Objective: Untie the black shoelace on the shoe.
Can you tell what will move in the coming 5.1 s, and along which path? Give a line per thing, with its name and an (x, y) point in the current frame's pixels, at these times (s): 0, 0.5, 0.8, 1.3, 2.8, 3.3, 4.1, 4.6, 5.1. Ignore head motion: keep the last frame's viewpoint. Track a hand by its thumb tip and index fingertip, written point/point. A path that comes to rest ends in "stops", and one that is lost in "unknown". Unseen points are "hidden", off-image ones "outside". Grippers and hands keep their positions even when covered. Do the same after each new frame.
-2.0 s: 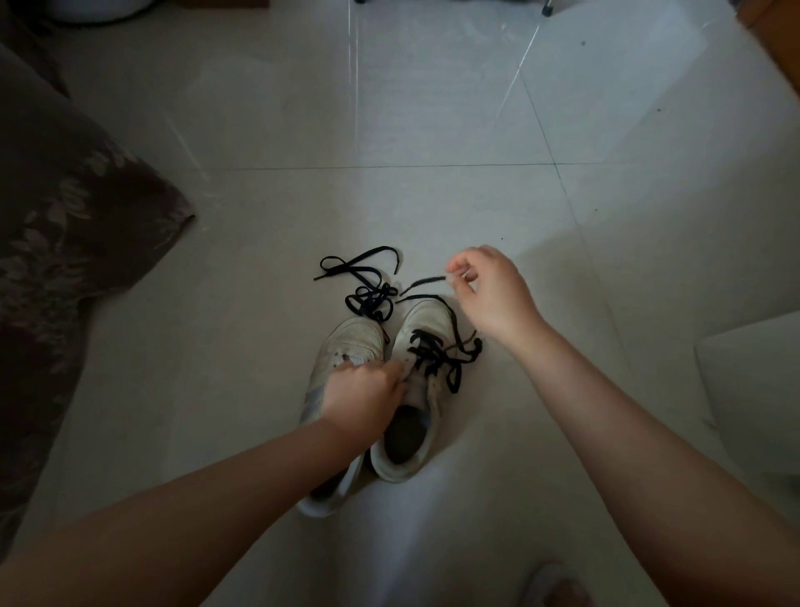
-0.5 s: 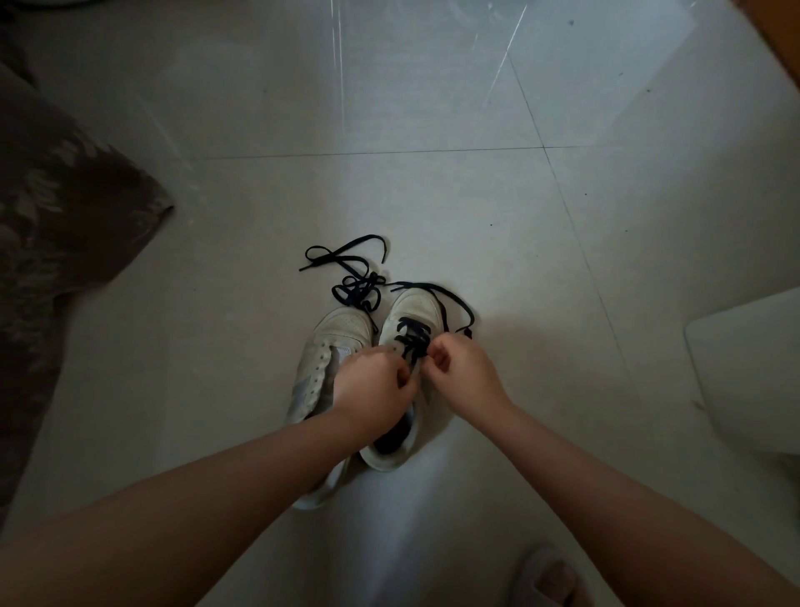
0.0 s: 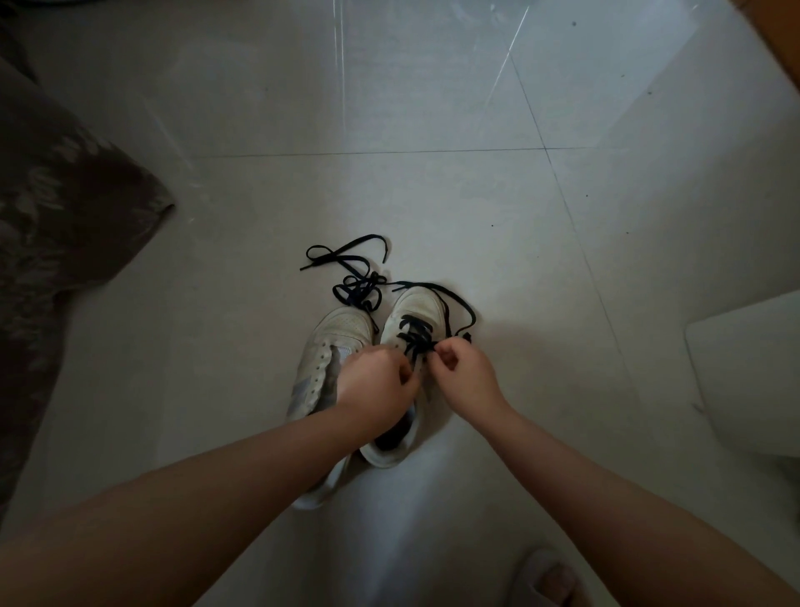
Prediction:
black shoelace threaded in a sneaker: (424, 339) (425, 337) (430, 337) (423, 333) (418, 336) (440, 339) (420, 334) (416, 336) (441, 343)
right hand: (430, 352)/(430, 355) (426, 350)/(432, 358) (458, 333)/(465, 344) (415, 346)/(420, 356) (420, 347)/(423, 344) (502, 327)/(501, 324) (439, 355)/(441, 355) (441, 370)/(432, 351) (487, 357)/(486, 364)

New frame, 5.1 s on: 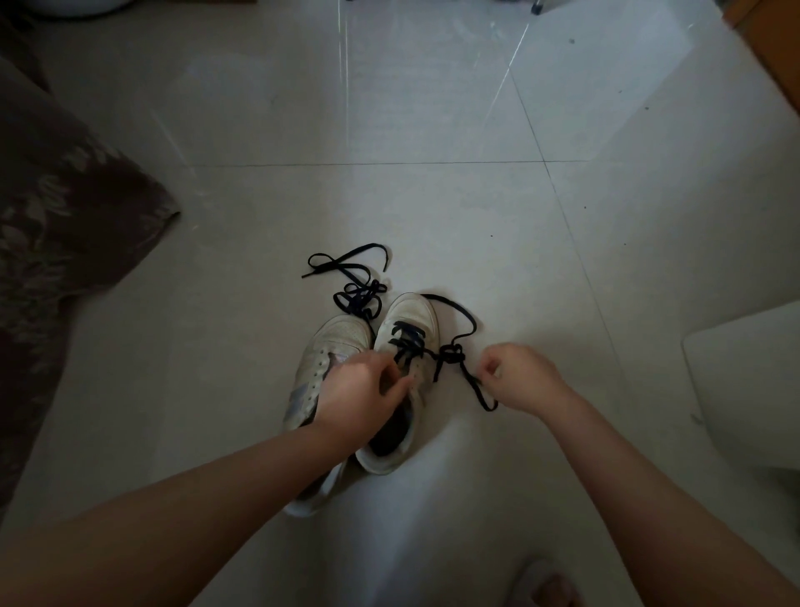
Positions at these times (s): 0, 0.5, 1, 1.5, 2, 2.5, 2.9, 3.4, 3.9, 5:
black shoelace threaded in a sneaker: (440, 352) (409, 348) (413, 350) (425, 374) (431, 362) (421, 365) (407, 363) (423, 343) (420, 358) (437, 356)
left hand: (414, 371)/(394, 380) (378, 351)/(376, 349) (382, 352)/(393, 339) (383, 360)/(396, 352) (392, 373)/(407, 359) (388, 381)/(363, 405) (396, 380)/(401, 319) (385, 402)/(401, 370) (385, 367)/(397, 330) (382, 387)/(386, 374)
right hand: (485, 366)/(484, 372) (410, 367)/(409, 363) (401, 352)/(405, 345) (407, 357)/(404, 357) (432, 330)/(424, 342) (405, 367)/(409, 364) (392, 383)/(403, 349) (416, 352)/(428, 348) (421, 361)/(427, 357) (479, 314)/(473, 329)

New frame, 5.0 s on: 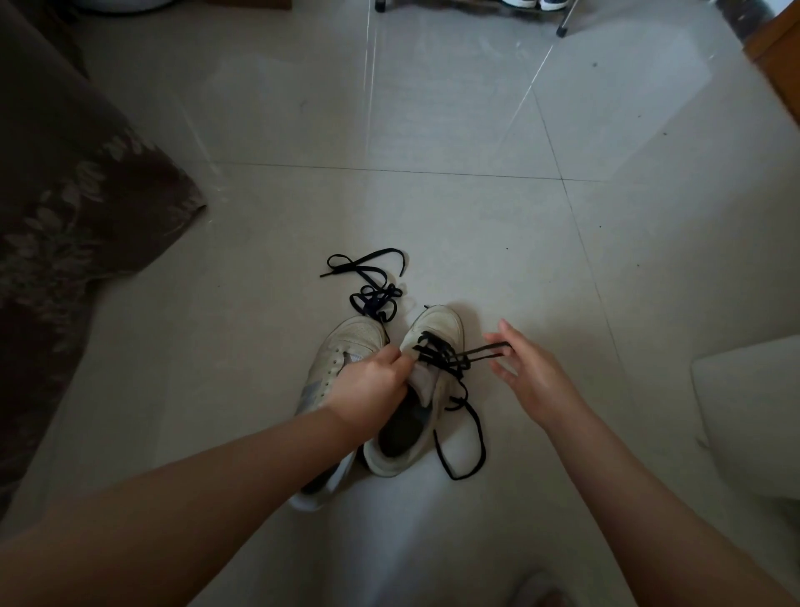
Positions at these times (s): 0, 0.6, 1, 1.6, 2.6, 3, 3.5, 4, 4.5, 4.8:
black shoelace threaded in a sneaker: (450, 363) (453, 363) (451, 368) (456, 369) (445, 358) (459, 367) (454, 369) (450, 376) (433, 368) (434, 362)
left hand: (394, 390)/(399, 377) (415, 384)/(406, 376) (429, 405)/(414, 365) (428, 380)/(428, 370) (397, 405)/(411, 365) (413, 366)/(433, 311) (411, 371)/(416, 315) (414, 391)/(413, 323) (416, 393)/(407, 324) (424, 382)/(417, 326)
right hand: (495, 323)/(487, 339) (512, 317)/(517, 333) (464, 369)/(462, 374) (488, 342)/(484, 355) (450, 355)/(452, 359) (506, 327)/(508, 334) (471, 351)/(476, 360) (458, 372)/(469, 378) (420, 367)/(418, 356) (419, 369)/(413, 357)

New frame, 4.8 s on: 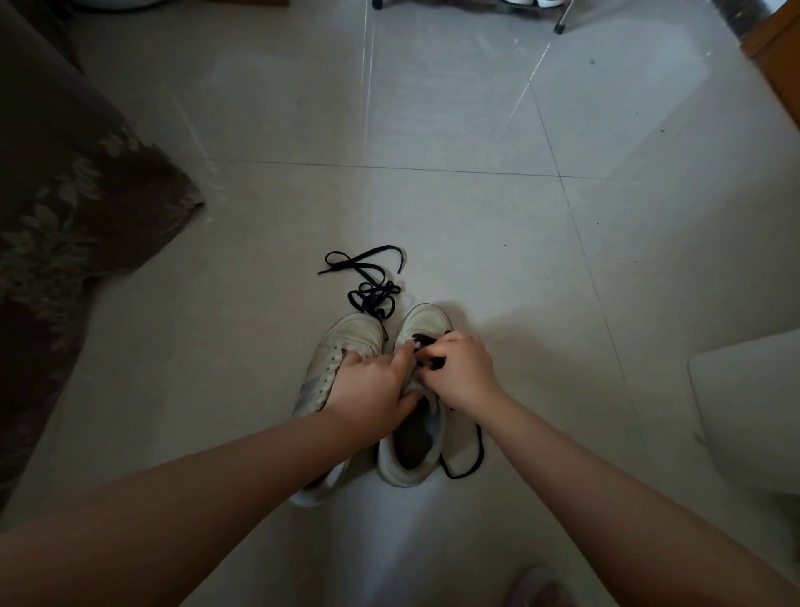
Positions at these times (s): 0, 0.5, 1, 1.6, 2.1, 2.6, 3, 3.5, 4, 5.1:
black shoelace threaded in a sneaker: (432, 358) (449, 385) (434, 362) (437, 362) (426, 363) (425, 364) (426, 363) (432, 366) (437, 374) (422, 365)
left hand: (422, 378)/(415, 323) (403, 385)/(398, 364) (430, 370)/(435, 353) (421, 359)/(418, 361) (408, 373)/(401, 369) (407, 347)/(356, 366) (411, 336)/(398, 359) (421, 364)/(417, 365) (407, 352)/(408, 356) (417, 372)/(415, 343)
right hand: (417, 365)/(411, 353) (421, 354)/(443, 365) (438, 371)/(430, 370) (421, 382)/(428, 361) (413, 382)/(417, 364) (410, 384)/(414, 369) (413, 381)/(413, 365) (414, 381)/(419, 359) (455, 373)/(450, 371) (435, 376)/(425, 375)

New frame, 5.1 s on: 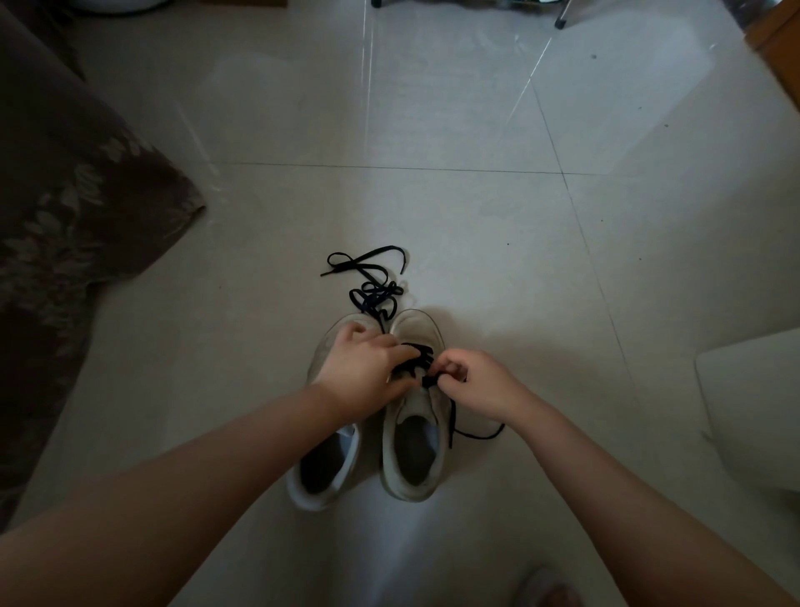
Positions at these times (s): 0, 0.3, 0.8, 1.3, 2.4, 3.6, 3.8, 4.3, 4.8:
black shoelace threaded in a sneaker: (426, 367) (425, 363) (414, 359) (412, 355) (408, 355) (419, 379) (421, 373) stops
left hand: (422, 374)/(419, 345) (413, 362)/(420, 347) (381, 347)/(379, 352) (379, 342)/(393, 330) (315, 324)/(318, 311) (410, 384)/(389, 391) (410, 386)/(389, 396) (416, 390)/(388, 393) (414, 387)/(388, 387)
right hand: (439, 378)/(429, 377) (440, 380)/(419, 382) (425, 378)/(430, 380) (421, 379)/(417, 375) (421, 380)/(416, 376) (399, 362)/(403, 366) (406, 357)/(415, 363) (416, 347)/(425, 359) (415, 339)/(412, 349)

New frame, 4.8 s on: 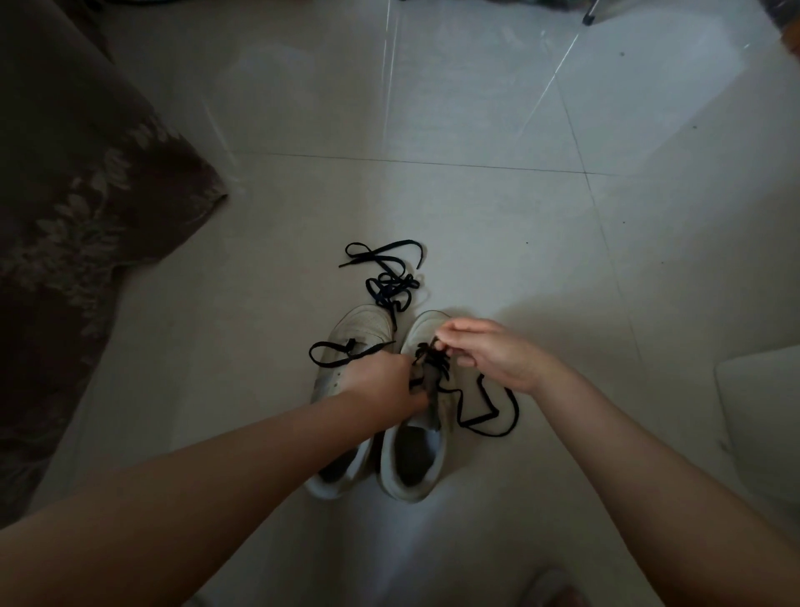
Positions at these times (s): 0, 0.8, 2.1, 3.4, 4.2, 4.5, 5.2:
black shoelace threaded in a sneaker: (438, 362) (444, 366) (454, 361) (449, 361) (441, 357) (438, 358) (456, 353)
left hand: (430, 381)/(404, 380) (429, 383)/(410, 361) (430, 382)/(402, 366) (415, 364)/(397, 368) (434, 395)/(417, 407) (433, 392)/(416, 404) (442, 392)/(418, 407)
right hand: (433, 334)/(430, 343) (442, 327)/(452, 344) (457, 285)/(454, 309) (443, 378)/(451, 391) (438, 351)/(435, 360) (434, 360)/(435, 346) (481, 327)/(480, 325)

